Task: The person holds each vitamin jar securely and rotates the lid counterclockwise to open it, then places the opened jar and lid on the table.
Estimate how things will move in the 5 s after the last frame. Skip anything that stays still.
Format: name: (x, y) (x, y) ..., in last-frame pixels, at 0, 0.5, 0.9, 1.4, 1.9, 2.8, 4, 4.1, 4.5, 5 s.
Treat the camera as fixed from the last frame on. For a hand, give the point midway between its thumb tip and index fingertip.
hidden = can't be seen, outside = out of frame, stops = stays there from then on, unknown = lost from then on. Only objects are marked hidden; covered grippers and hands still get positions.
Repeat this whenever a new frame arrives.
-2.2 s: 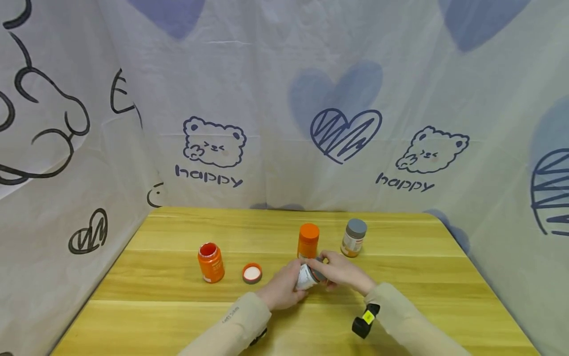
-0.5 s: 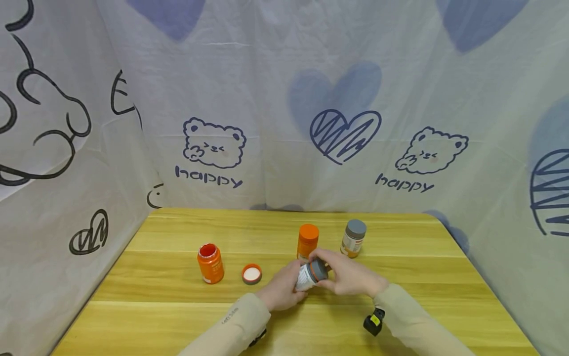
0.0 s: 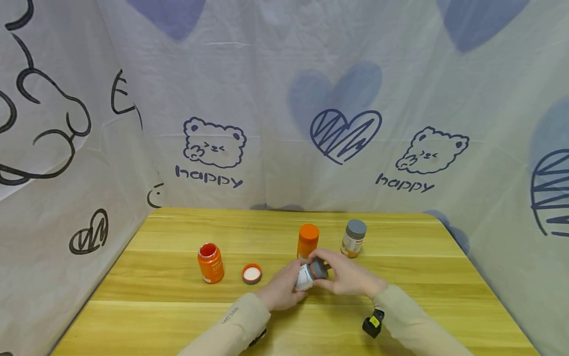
right hand: (308, 268) (303, 261) (302, 257) (305, 257) stops

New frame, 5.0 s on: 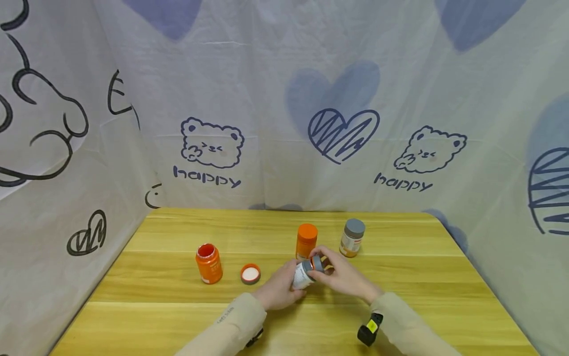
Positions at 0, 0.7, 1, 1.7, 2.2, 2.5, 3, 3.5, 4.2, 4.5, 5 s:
white-labelled vitamin jar: (301, 276) (298, 276) (294, 276) (276, 277) (256, 281) (244, 283) (227, 296) (215, 299) (205, 301) stops
gray lid with orange inner rim: (317, 264) (318, 263) (315, 263) (306, 266) (288, 274) (278, 278) (263, 288) (254, 294) (244, 301) (242, 304) (242, 310)
left hand: (303, 273) (301, 272) (296, 272) (281, 274) (262, 277) (251, 280) (234, 288) (223, 290) (213, 296) (209, 296) (207, 302)
right hand: (305, 260) (308, 258) (305, 259) (296, 263) (281, 271) (271, 275) (256, 283) (247, 288) (239, 296) (237, 299) (238, 305)

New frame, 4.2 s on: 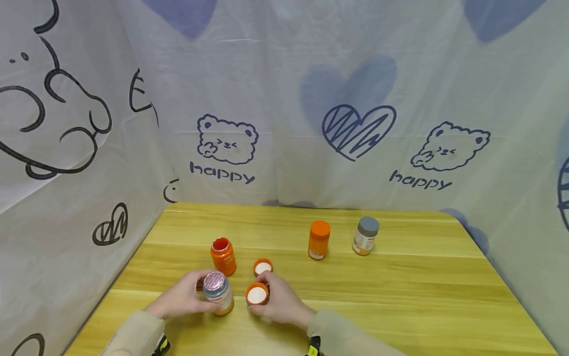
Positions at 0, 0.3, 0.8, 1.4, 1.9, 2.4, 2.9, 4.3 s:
gray lid with orange inner rim: (257, 295) (254, 298) (254, 304) stops
left hand: (227, 288) (223, 288) (221, 294) (222, 295) (221, 293) (218, 297) stops
right hand: (252, 290) (250, 293) (251, 299) (254, 300) (254, 301) stops

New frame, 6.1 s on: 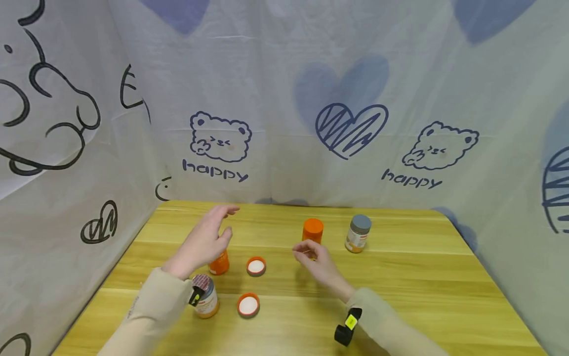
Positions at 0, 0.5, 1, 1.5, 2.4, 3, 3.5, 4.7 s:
orange vitamin jar with orange lid: (312, 235) (312, 235) (312, 235) (313, 238) (315, 240) (322, 254) (322, 260) (318, 260)
left hand: (236, 216) (288, 213) (306, 221) (310, 225) (317, 236) (323, 254) (323, 260) (314, 258)
right hand: (292, 248) (321, 238) (333, 240) (336, 243) (335, 249) (335, 248) (334, 247) (323, 237)

